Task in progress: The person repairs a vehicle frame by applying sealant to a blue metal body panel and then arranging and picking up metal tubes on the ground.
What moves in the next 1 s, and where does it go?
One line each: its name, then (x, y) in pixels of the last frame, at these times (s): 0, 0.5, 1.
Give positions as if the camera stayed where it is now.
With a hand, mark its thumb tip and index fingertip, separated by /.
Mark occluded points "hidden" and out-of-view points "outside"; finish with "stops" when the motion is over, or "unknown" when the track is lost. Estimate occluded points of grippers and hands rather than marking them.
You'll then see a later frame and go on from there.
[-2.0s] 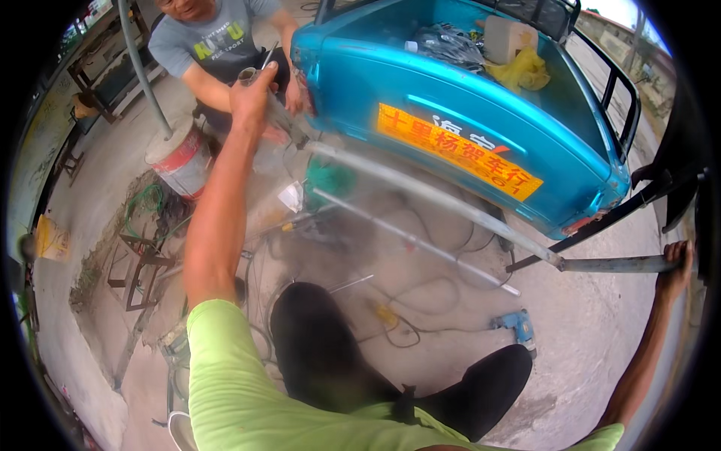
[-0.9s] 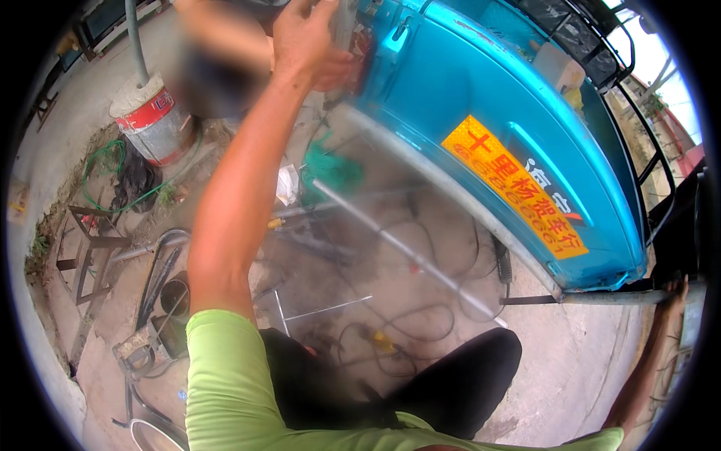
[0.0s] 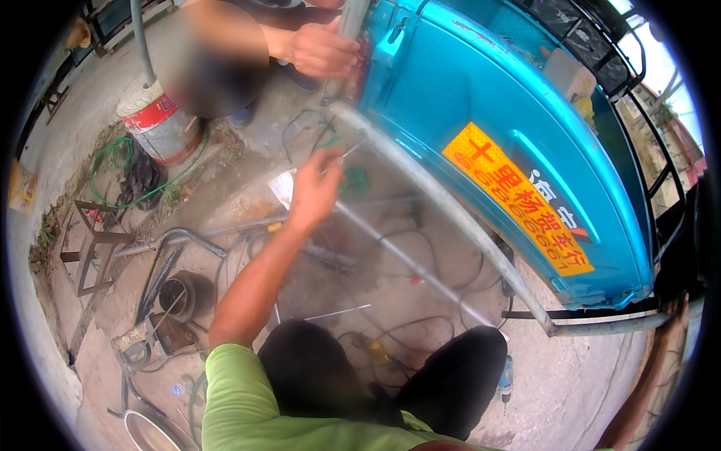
left hand: (337, 165)/(340, 155) (333, 155)/(338, 150) (328, 154)/(333, 150)
right hand: (686, 300)/(683, 291) (680, 309)/(678, 300) (675, 316)/(671, 318)

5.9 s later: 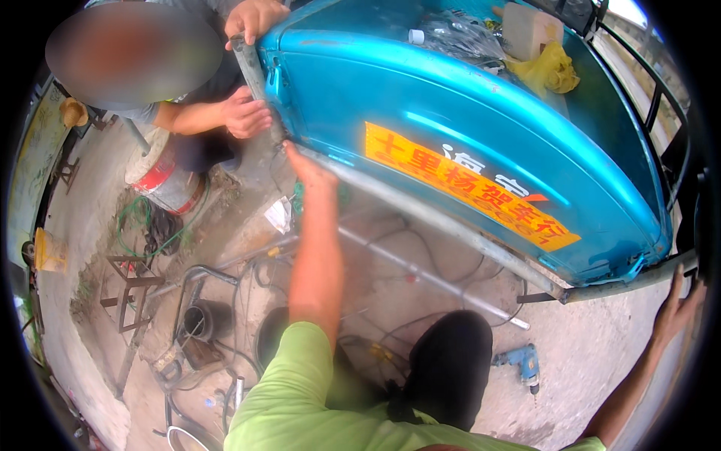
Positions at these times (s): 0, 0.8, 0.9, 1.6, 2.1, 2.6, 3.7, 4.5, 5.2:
U-shaped gray metal tube frame: (422, 212) (402, 196) (359, 169) (388, 192) (382, 196) (404, 206) (435, 222) (441, 236) (456, 230)
left hand: (284, 144)/(304, 127) (298, 142)/(322, 129) (302, 142)/(327, 127) (312, 141)/(331, 134) (309, 140)/(330, 134) (310, 147)/(336, 143) (288, 140)/(314, 127) stops

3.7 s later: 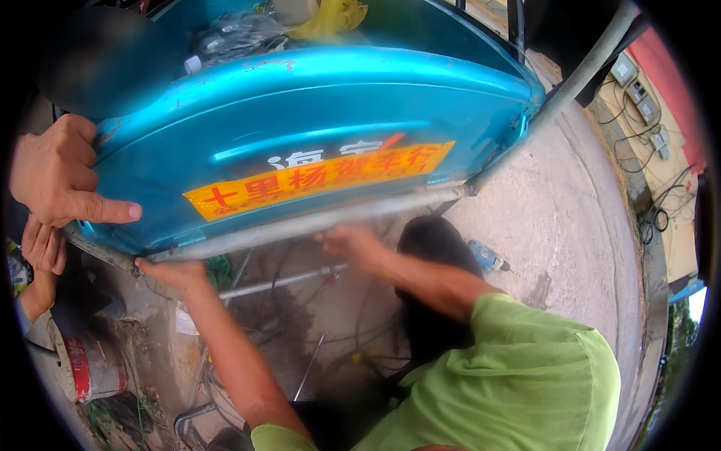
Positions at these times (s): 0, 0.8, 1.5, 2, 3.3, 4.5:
U-shaped gray metal tube frame: (310, 223) (325, 229) (334, 219) (332, 218) (293, 227) (290, 225)
left hand: (137, 259)/(149, 226) (137, 256)/(149, 232) (135, 260)/(147, 232) (138, 259)/(149, 229) (142, 268)/(153, 232) (171, 274)/(170, 235)
right hand: (328, 233)/(322, 225) (363, 241)/(346, 240) (483, 173)/(485, 175) (489, 169)/(492, 172) (491, 169)/(494, 164) (493, 167)/(493, 161)

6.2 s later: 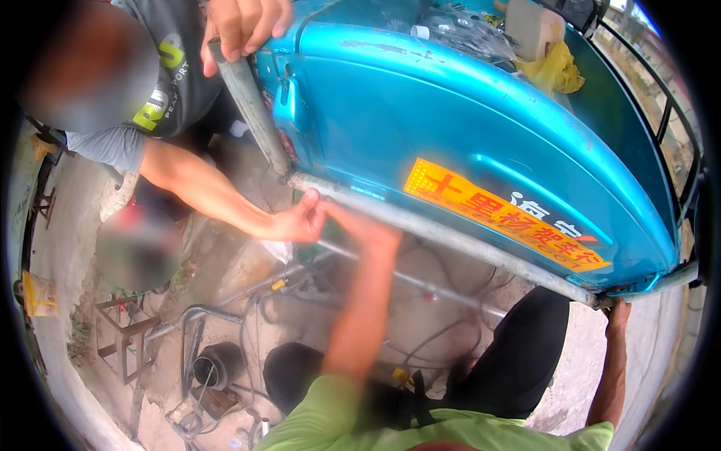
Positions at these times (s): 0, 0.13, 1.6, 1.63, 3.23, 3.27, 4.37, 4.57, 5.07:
U-shaped gray metal tube frame: (451, 238) (450, 238) (526, 270) (529, 272) (478, 233) (476, 230) (478, 166) (474, 165) (475, 158)
left hand: (318, 199)/(351, 158) (320, 199)/(351, 160) (411, 215)/(411, 193) (438, 224)/(436, 204) (547, 256)/(538, 249) (552, 260)/(540, 254) (311, 439)/(311, 438) (308, 441)/(308, 440) (301, 438)/(298, 437)
right hand: (619, 287)/(619, 284) (619, 288)/(619, 286) (606, 288)/(611, 280) (606, 288)/(612, 280) (627, 275)/(631, 259) (629, 275)/(633, 259) (642, 252)/(640, 251) (640, 257)/(642, 251) (643, 252)/(644, 251)

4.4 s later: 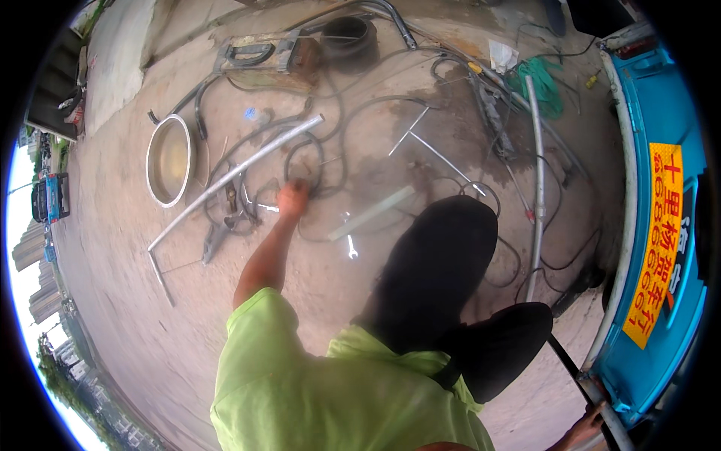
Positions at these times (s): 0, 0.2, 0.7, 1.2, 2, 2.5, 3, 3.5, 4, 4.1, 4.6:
U-shaped gray metal tube frame: (627, 214) (629, 210) (629, 210) (624, 211) (618, 239) (617, 252) (617, 229) (609, 216) (595, 208) (590, 216) (549, 211)
left hand: (303, 185)/(302, 185) (300, 184)/(298, 183) (307, 171)/(303, 168) (299, 42)/(293, 47) (346, 41)/(310, 36) (352, 41)/(312, 38) (354, 42)/(310, 36) (407, 81)/(402, 78) (552, 117)/(549, 110) (558, 119)/(557, 110) (549, 115)/(550, 107)
right hand: (605, 402)/(598, 404) (604, 401)/(600, 405) (603, 405)/(596, 409) (602, 402)/(598, 406) (597, 406)/(594, 408) (598, 407)/(592, 411) (593, 406)/(587, 410) (591, 406)/(586, 407) (593, 415)/(587, 418) (591, 419)/(585, 422) (578, 430)/(572, 434)

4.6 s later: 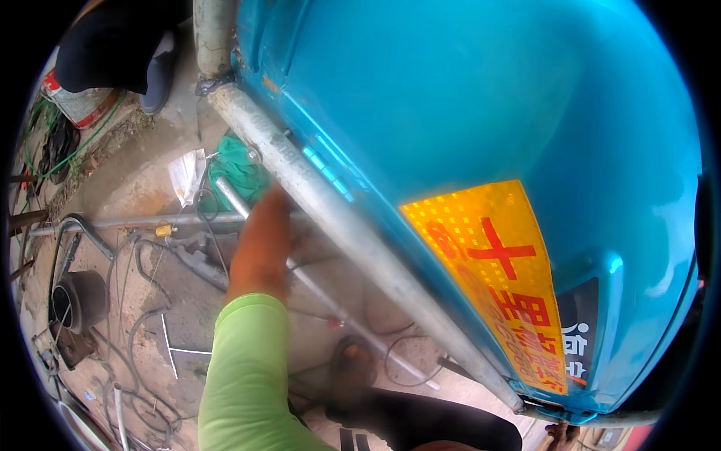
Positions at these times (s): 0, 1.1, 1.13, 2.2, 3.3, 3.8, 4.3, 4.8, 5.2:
U-shaped gray metal tube frame: (366, 265) (431, 193) (431, 193) (426, 277) (443, 297) (481, 363) (517, 403) (529, 412) (524, 407)
black round pot with wire handle: (79, 300) (79, 300) (79, 300) (79, 300) (107, 348) (229, 379) (295, 345) (374, 413) (422, 443)
left hand: (300, 163)/(297, 151) (266, 220)/(259, 196) (249, 235)/(240, 209) (76, 302)/(68, 292) (80, 364)/(78, 361) (181, 395)/(180, 394) (265, 340)/(258, 341) (356, 412)/(355, 407) (465, 412)/(469, 395)
right hand: (561, 422)/(560, 420) (569, 410)/(567, 412) (570, 406)/(567, 408) (565, 406)/(562, 406) (565, 397)/(565, 387) (561, 401)/(564, 395) (551, 402)/(555, 395) (547, 404)/(560, 394) (541, 403)/(557, 393)

